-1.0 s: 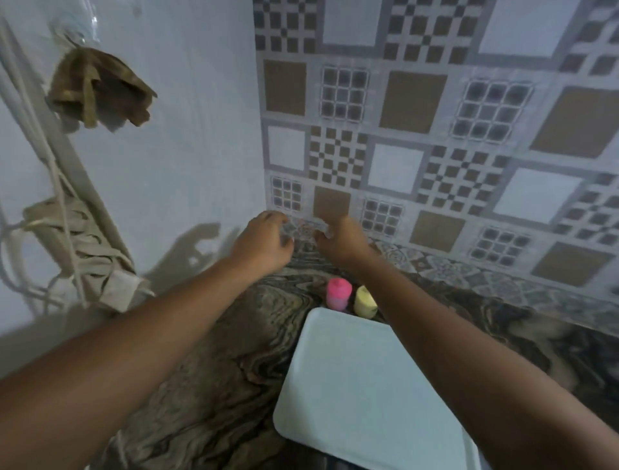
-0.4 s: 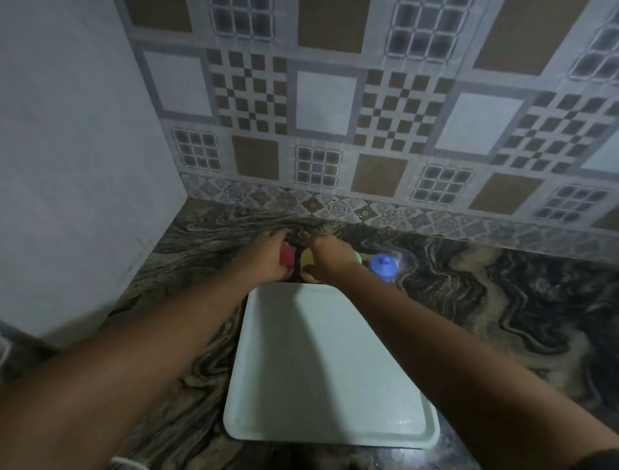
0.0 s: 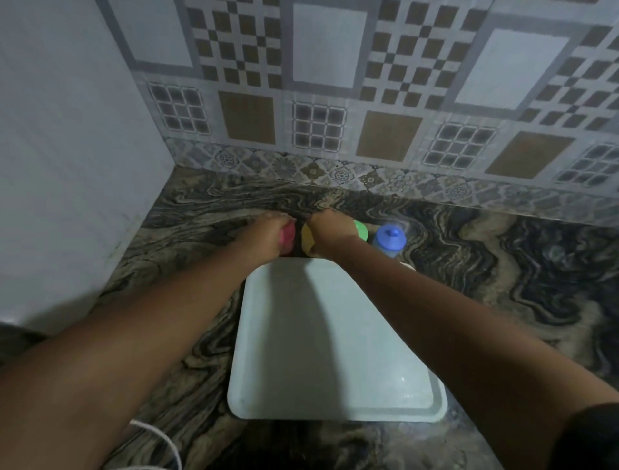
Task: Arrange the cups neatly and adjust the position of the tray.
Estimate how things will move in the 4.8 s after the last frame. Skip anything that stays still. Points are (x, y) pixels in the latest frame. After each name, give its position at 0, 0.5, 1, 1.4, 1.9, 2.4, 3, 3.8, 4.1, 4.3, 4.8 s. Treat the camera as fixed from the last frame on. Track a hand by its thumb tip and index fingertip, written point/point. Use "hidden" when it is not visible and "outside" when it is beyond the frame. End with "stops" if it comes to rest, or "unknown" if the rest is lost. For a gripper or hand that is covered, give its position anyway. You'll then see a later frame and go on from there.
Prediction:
pink lidded cup: (286, 236) (278, 222) (271, 269) (270, 268) (264, 271) stops
yellow lidded cup: (309, 238) (304, 234) (295, 273) (290, 274) (303, 282) stops
green lidded cup: (361, 231) (361, 231) (361, 231) (361, 231) (361, 231) (369, 237) (365, 236) (339, 271) (339, 270) (334, 273) (334, 273)
blue lidded cup: (389, 240) (389, 240) (389, 240) (389, 240) (389, 240) (392, 240) (390, 240) (364, 274) stops
left hand: (287, 246)/(289, 223) (282, 233)/(280, 218) (275, 285)/(274, 259) (278, 286)/(274, 247) (298, 244)/(282, 211) (370, 253)/(366, 219) (359, 249)/(364, 228) (341, 283)/(338, 256) (353, 283)/(341, 244) (326, 248)/(309, 220) (243, 333)/(232, 320)
right hand: (315, 241)/(315, 229) (310, 237)/(310, 219) (305, 277)/(302, 258) (297, 282)/(290, 246) (340, 272)/(357, 221) (382, 253)/(407, 216) (380, 251)/(395, 231) (358, 285)/(366, 253) (358, 292)/(380, 241) (390, 286)/(407, 255) (427, 347)/(424, 323)

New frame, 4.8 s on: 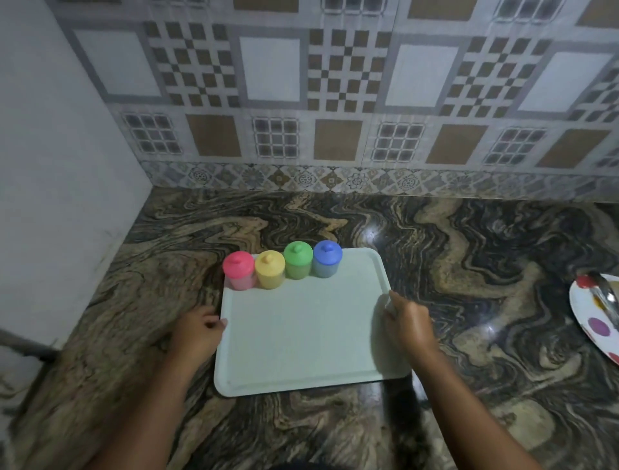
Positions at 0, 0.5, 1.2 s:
pale green rectangular tray: (309, 321) (312, 313) (313, 233)
left hand: (225, 323)/(215, 315) (228, 318)/(229, 307) (241, 225)/(244, 219)
right hand: (391, 314)/(388, 295) (402, 310)/(390, 292) (386, 229)/(385, 222)

